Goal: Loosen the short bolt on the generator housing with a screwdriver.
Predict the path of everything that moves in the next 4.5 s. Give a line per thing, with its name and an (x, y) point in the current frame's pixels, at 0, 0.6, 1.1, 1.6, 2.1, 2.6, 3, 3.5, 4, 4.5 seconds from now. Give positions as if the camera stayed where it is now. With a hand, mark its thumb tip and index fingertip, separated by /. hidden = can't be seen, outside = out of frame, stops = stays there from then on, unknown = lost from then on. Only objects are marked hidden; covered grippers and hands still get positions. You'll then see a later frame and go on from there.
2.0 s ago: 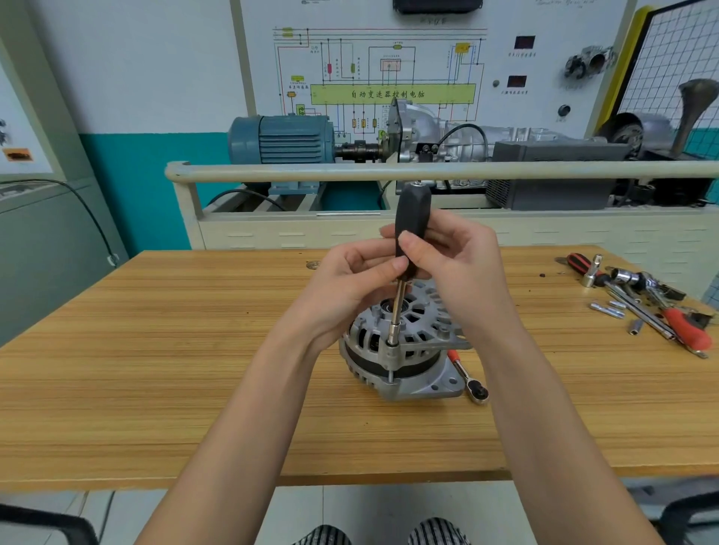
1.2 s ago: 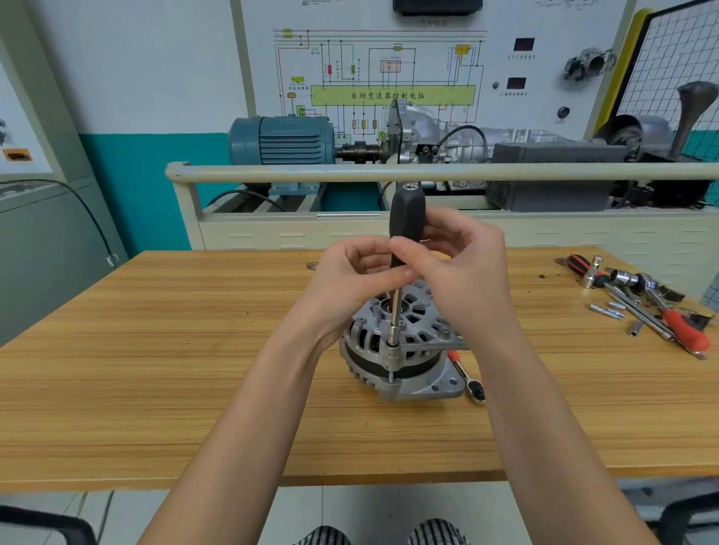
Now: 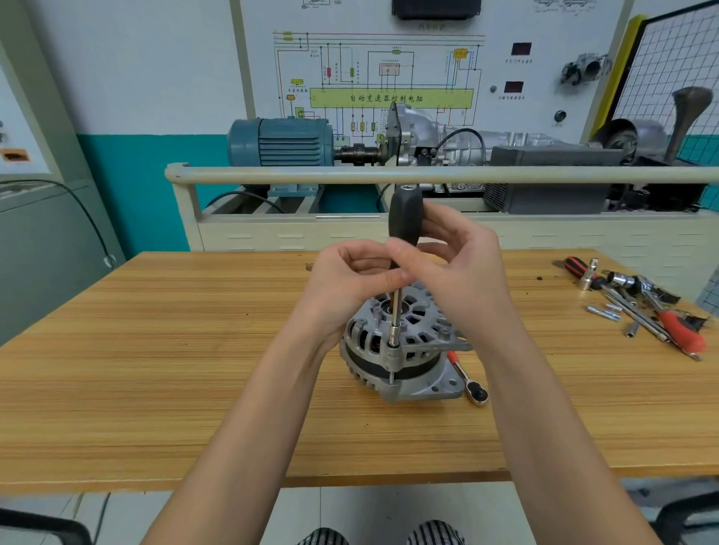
left hand: (413, 279)/(404, 259) (410, 282)/(398, 261) (415, 278)/(405, 261) (417, 279)/(407, 258) (410, 275)/(411, 253) (410, 273)/(412, 257) (410, 272)/(407, 257) (405, 267)/(412, 254) (419, 277)/(422, 264) (411, 273)/(421, 264)
right hand: (385, 241)/(396, 200) (375, 245)/(398, 207) (381, 242)/(406, 205) (384, 238)/(402, 208) (394, 241)/(402, 204) (395, 237)/(401, 207) (391, 233)/(400, 202) (397, 227)/(388, 212) (399, 227)/(397, 203) (398, 228)/(389, 200)

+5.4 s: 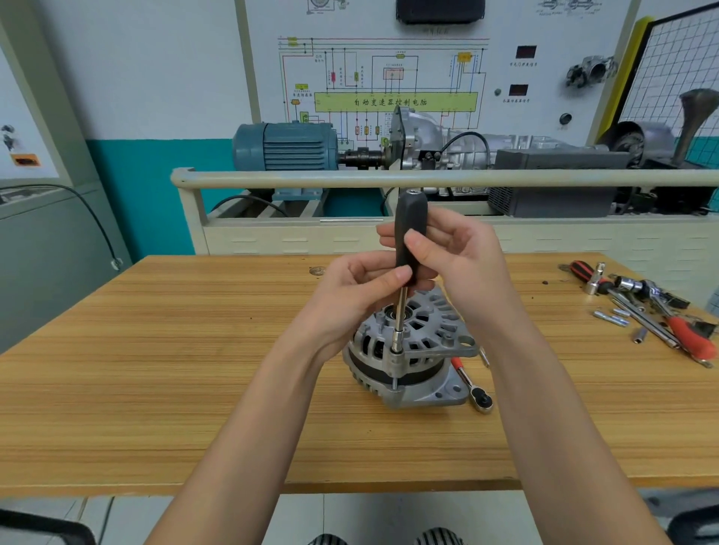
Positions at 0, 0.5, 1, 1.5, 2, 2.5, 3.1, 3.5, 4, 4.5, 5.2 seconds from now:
left hand: (410, 278)/(423, 266) (409, 280)/(416, 266) (420, 280)/(423, 266) (415, 275)/(417, 260) (415, 275)/(412, 263) (418, 281)/(413, 260) (417, 277)/(422, 257) (417, 275)/(408, 259) (418, 273)/(409, 258) (423, 278)/(415, 258) (414, 270)/(423, 256)
right hand: (404, 236)/(394, 210) (402, 235)/(391, 204) (382, 233)/(388, 203) (373, 237)/(384, 202) (373, 238)/(396, 198) (375, 238)/(395, 197) (387, 230)/(383, 215) (384, 234)/(395, 201) (379, 233)/(378, 206) (380, 236)/(394, 206) (404, 237)/(408, 199)

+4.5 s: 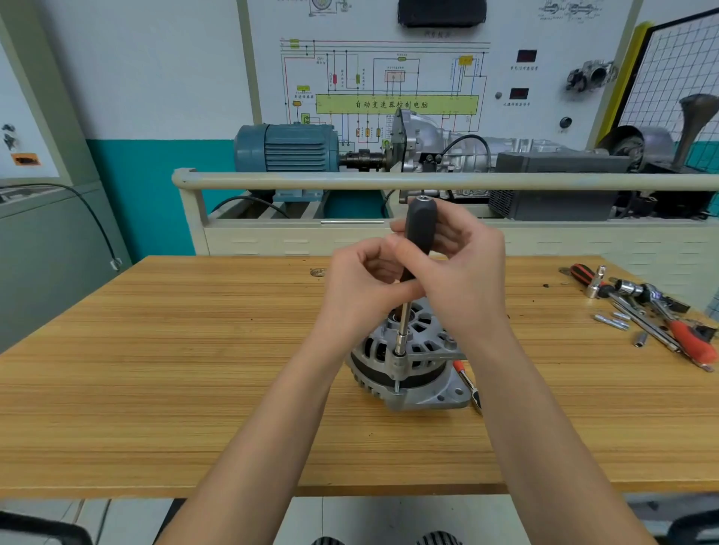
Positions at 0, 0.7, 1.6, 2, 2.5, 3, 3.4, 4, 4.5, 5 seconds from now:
left hand: (426, 280)/(419, 260) (417, 273)/(426, 259) (416, 270)/(424, 259) (425, 275)/(415, 258) (423, 270)/(423, 252) (420, 268)/(427, 248) (427, 275)/(424, 250) (415, 270)/(417, 248) (422, 282)/(415, 262) (423, 277)/(415, 252)
right hand: (385, 239)/(399, 208) (408, 240)/(412, 201) (400, 238)/(395, 206) (396, 235)/(395, 209) (400, 234)/(399, 207) (401, 231)/(397, 205) (403, 231)/(411, 200) (405, 228)/(407, 192) (376, 241)/(392, 205) (385, 234)/(405, 197)

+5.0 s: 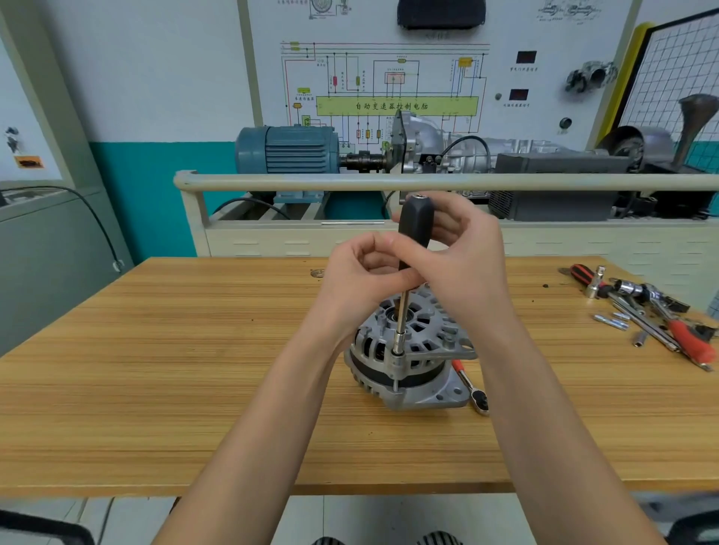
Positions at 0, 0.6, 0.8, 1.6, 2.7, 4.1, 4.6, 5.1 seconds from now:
left hand: (421, 277)/(413, 253) (421, 272)/(435, 258) (423, 275)/(420, 255) (418, 268)/(434, 259) (414, 277)/(416, 256) (411, 274)/(404, 258) (417, 275)/(417, 256) (417, 265)/(426, 255)
right hand: (382, 234)/(402, 198) (391, 225)/(395, 211) (381, 231)/(394, 198) (392, 226)/(392, 205) (372, 235)/(390, 203) (379, 234)/(393, 201) (381, 230)/(390, 210) (390, 224)/(388, 208)

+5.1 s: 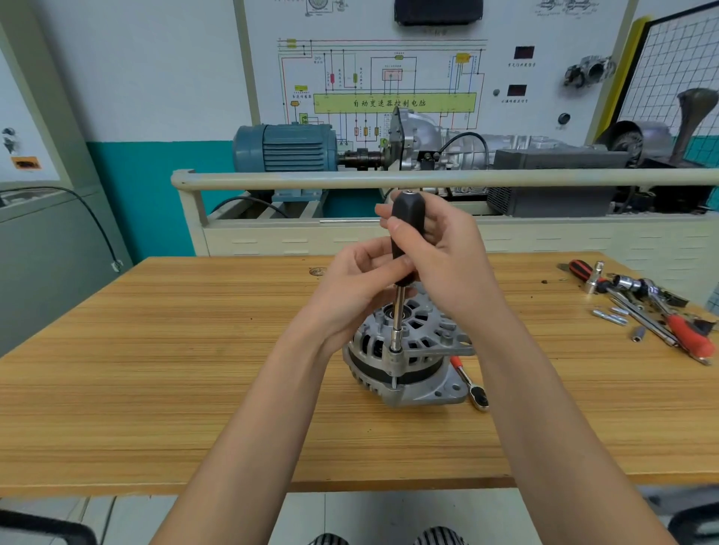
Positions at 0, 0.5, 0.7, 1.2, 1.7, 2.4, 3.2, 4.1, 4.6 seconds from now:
left hand: (414, 262)/(422, 252) (418, 275)/(428, 259) (413, 278)/(419, 262) (412, 271)/(414, 256) (411, 275)/(411, 254) (413, 274)/(423, 259) (409, 270)/(421, 256) (415, 274)/(407, 254) (412, 270)/(413, 248)
right hand: (386, 221)/(384, 205) (385, 227)/(382, 218) (370, 230)/(383, 203) (371, 229)/(388, 200) (374, 228)/(385, 203) (377, 220)/(387, 189) (378, 229)/(374, 217) (388, 233)/(399, 206) (387, 234)/(388, 212)

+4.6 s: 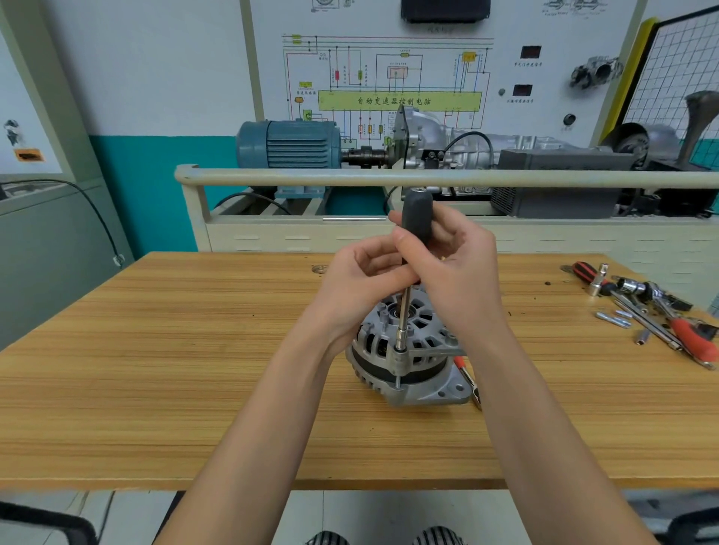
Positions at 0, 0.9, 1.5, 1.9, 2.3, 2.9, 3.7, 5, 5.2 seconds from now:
left hand: (419, 269)/(420, 246) (418, 280)/(409, 252) (424, 278)/(417, 247) (420, 271)/(417, 246) (421, 274)/(418, 251) (415, 272)/(424, 251) (416, 269)/(425, 252) (423, 274)/(402, 258) (424, 269)/(400, 260)
right hand: (395, 232)/(396, 210) (379, 238)/(393, 211) (396, 237)/(401, 214) (398, 236)/(407, 206) (396, 237)/(406, 206) (404, 234)/(397, 208) (393, 239)/(391, 216) (408, 253)/(405, 230) (387, 308)/(396, 273)

